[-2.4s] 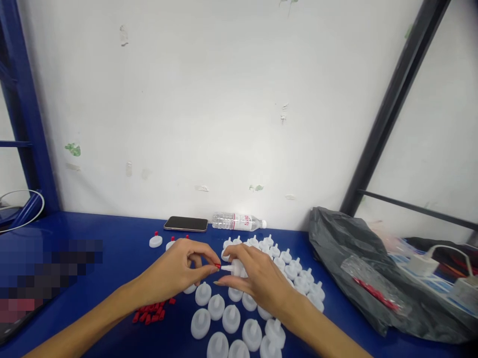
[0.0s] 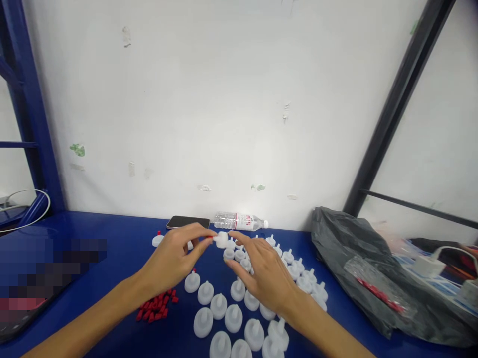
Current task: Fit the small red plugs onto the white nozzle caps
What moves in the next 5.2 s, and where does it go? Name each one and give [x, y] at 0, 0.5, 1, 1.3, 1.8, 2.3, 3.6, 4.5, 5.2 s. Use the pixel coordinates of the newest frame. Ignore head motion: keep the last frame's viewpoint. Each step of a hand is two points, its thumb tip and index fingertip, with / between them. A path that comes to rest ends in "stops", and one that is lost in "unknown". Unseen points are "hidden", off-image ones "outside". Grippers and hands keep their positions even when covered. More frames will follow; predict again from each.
white nozzle cap: [221, 240] [197, 250] stops
small red plug: [213, 238] [198, 242] stops
white nozzle cap: [229, 256] [229, 256] [226, 256] [225, 258] [229, 264] [227, 268] [228, 266] [217, 261] [210, 261]
small red plug: hidden hidden hidden hidden hidden [220, 257] hidden hidden [211, 253]
left hand: [213, 238]/[217, 239] [193, 239]/[203, 235] [186, 253]/[183, 259] [185, 255]/[183, 260] [210, 241]/[208, 244] [223, 256]/[221, 260] [222, 257]/[207, 284] [216, 253]/[202, 269] [197, 250]/[194, 260]
right hand: [230, 261]/[229, 236] [232, 262]/[228, 261] [232, 267]/[222, 254] [232, 268]/[221, 257] [226, 275]/[224, 262] [228, 278]/[221, 274] [231, 274]/[219, 264] [224, 274]/[217, 266] [225, 273]/[227, 279]

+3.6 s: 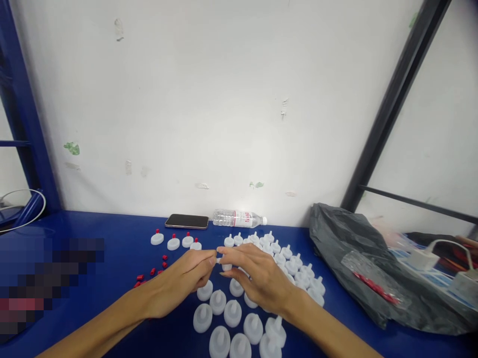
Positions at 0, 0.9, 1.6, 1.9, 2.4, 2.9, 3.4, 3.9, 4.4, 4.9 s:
white nozzle cap: [226, 263] [215, 258] [207, 258] stops
white nozzle cap: hidden hidden hidden [246, 270] [229, 263] [232, 265] [234, 258] [230, 255] [225, 263] [196, 232]
left hand: [220, 254]/[205, 281] [214, 251]/[200, 267] [195, 248]/[193, 258] [189, 262]/[189, 263] [197, 248]/[199, 253] [224, 259]/[224, 262] [224, 256]/[225, 257] [217, 252]/[211, 271] [216, 259]/[207, 280] [190, 228]/[191, 233]
right hand: [229, 271]/[216, 261] [222, 270]/[215, 263] [223, 270]/[226, 275] [232, 292]/[240, 275] [234, 267]/[231, 265] [223, 278]/[229, 262] [226, 271]/[229, 253] [228, 267]/[223, 242] [224, 274]/[218, 248] [224, 266]/[222, 267]

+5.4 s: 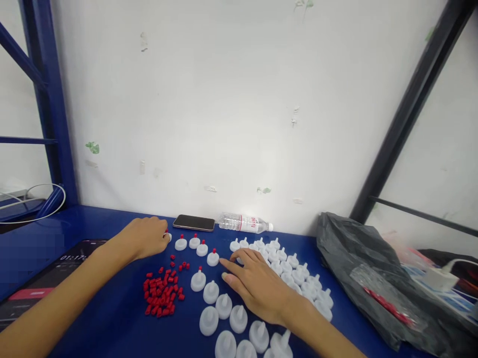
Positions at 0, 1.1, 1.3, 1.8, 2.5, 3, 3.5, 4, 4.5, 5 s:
white nozzle cap: [167, 238] hidden hidden [164, 247] stops
white nozzle cap: hidden [243, 258] [247, 258] [241, 269] [240, 261] [238, 266] [238, 270] [221, 242] [189, 250] hidden
left hand: [167, 234]/[160, 241] [172, 250]/[178, 254] [196, 246]/[198, 249] [229, 267]/[233, 272] [226, 262]/[220, 275] [223, 264]/[219, 279] [224, 266]/[220, 286] [211, 242]/[214, 245] [175, 243]/[184, 251] [189, 250]/[188, 256]
right hand: [228, 277]/[220, 267] [251, 261]/[248, 261] [246, 263]/[242, 259] [231, 286]/[241, 264] [235, 274]/[234, 254] [234, 275]/[231, 256] [233, 279]/[232, 262] [238, 263]/[235, 242] [242, 260]/[234, 249] [228, 294]/[216, 288]

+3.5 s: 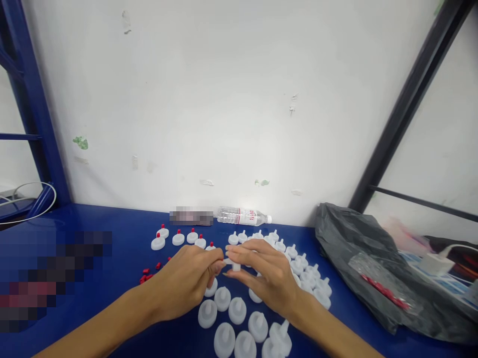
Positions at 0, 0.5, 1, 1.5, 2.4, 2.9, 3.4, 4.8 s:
white nozzle cap: [235, 264] [218, 236] [187, 245] hidden hidden hidden hidden hidden
white nozzle cap: [211, 287] [211, 287] [211, 287] [211, 287] [230, 269] [232, 262] [232, 266] [235, 259]
left hand: [221, 261]/[217, 280] [207, 237]/[211, 239] [171, 239]/[181, 246] [185, 245]/[185, 251] [200, 238]/[207, 238] [221, 250]/[224, 253] [227, 262]/[231, 267] [217, 255]/[218, 266]
right hand: [230, 273]/[228, 256] [235, 257]/[232, 235] [240, 253]/[230, 242] [225, 288]/[213, 282] [227, 273]/[226, 274] [239, 263]/[241, 268] [236, 266]/[242, 272] [230, 272]/[228, 260]

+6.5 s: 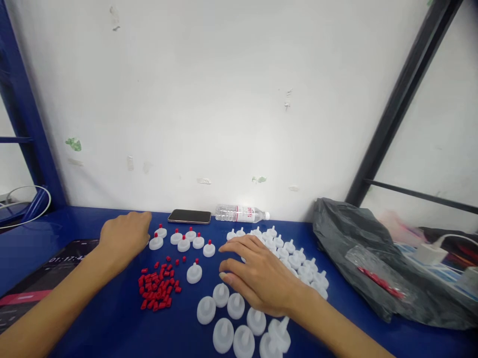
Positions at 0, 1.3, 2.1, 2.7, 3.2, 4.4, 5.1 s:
white nozzle cap: [194, 273] [203, 266] [233, 246] [231, 251] [230, 258] [233, 258] [219, 242]
small red plug: [196, 261] hidden [212, 240] [220, 247] hidden [233, 251] [221, 234]
left hand: [153, 225]/[151, 230] [208, 259]/[206, 264] [219, 233]/[216, 237] [223, 246]/[222, 249] [219, 250]/[210, 275] [185, 255]/[182, 258] [185, 253]/[183, 258]
right hand: [224, 278]/[223, 274] [220, 280]/[220, 278] [232, 253]/[236, 243] [230, 259]/[232, 249] [229, 264]/[231, 253] [230, 265]/[239, 264] [230, 261]/[225, 260]

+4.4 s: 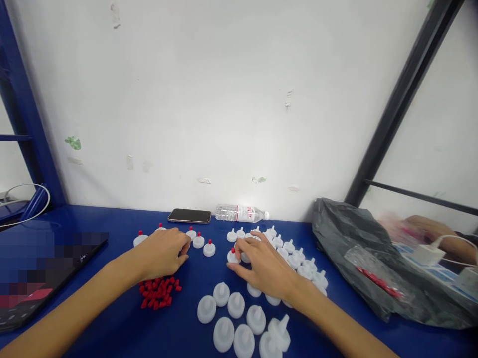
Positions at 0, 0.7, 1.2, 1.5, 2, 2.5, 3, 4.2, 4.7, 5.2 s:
white nozzle cap: [233, 258] [219, 242] [218, 234] stops
small red plug: [233, 251] [221, 234] [219, 227] stops
white nozzle cap: hidden hidden [246, 257] [234, 266] [249, 269] [244, 256] [236, 256] [236, 252] [234, 254] [233, 256]
small red plug: hidden hidden hidden hidden [214, 250] [214, 249] [224, 253] [222, 250] [221, 253] [221, 254]
left hand: [185, 254]/[182, 258] [185, 252]/[183, 257] [194, 238]/[193, 247] [203, 240]/[205, 245] [211, 250]/[216, 253] [212, 249]/[218, 253] [220, 255]/[228, 257] [220, 251]/[224, 251] [215, 252]/[219, 265] [218, 253]/[220, 268]
right hand: [230, 265]/[239, 263] [231, 260]/[225, 260] [248, 251]/[241, 252] [232, 268]/[233, 254] [235, 267]/[240, 256] [243, 260]/[231, 248] [233, 266]/[226, 241] [231, 264]/[224, 242] [228, 269]/[224, 240] [228, 266]/[221, 244]

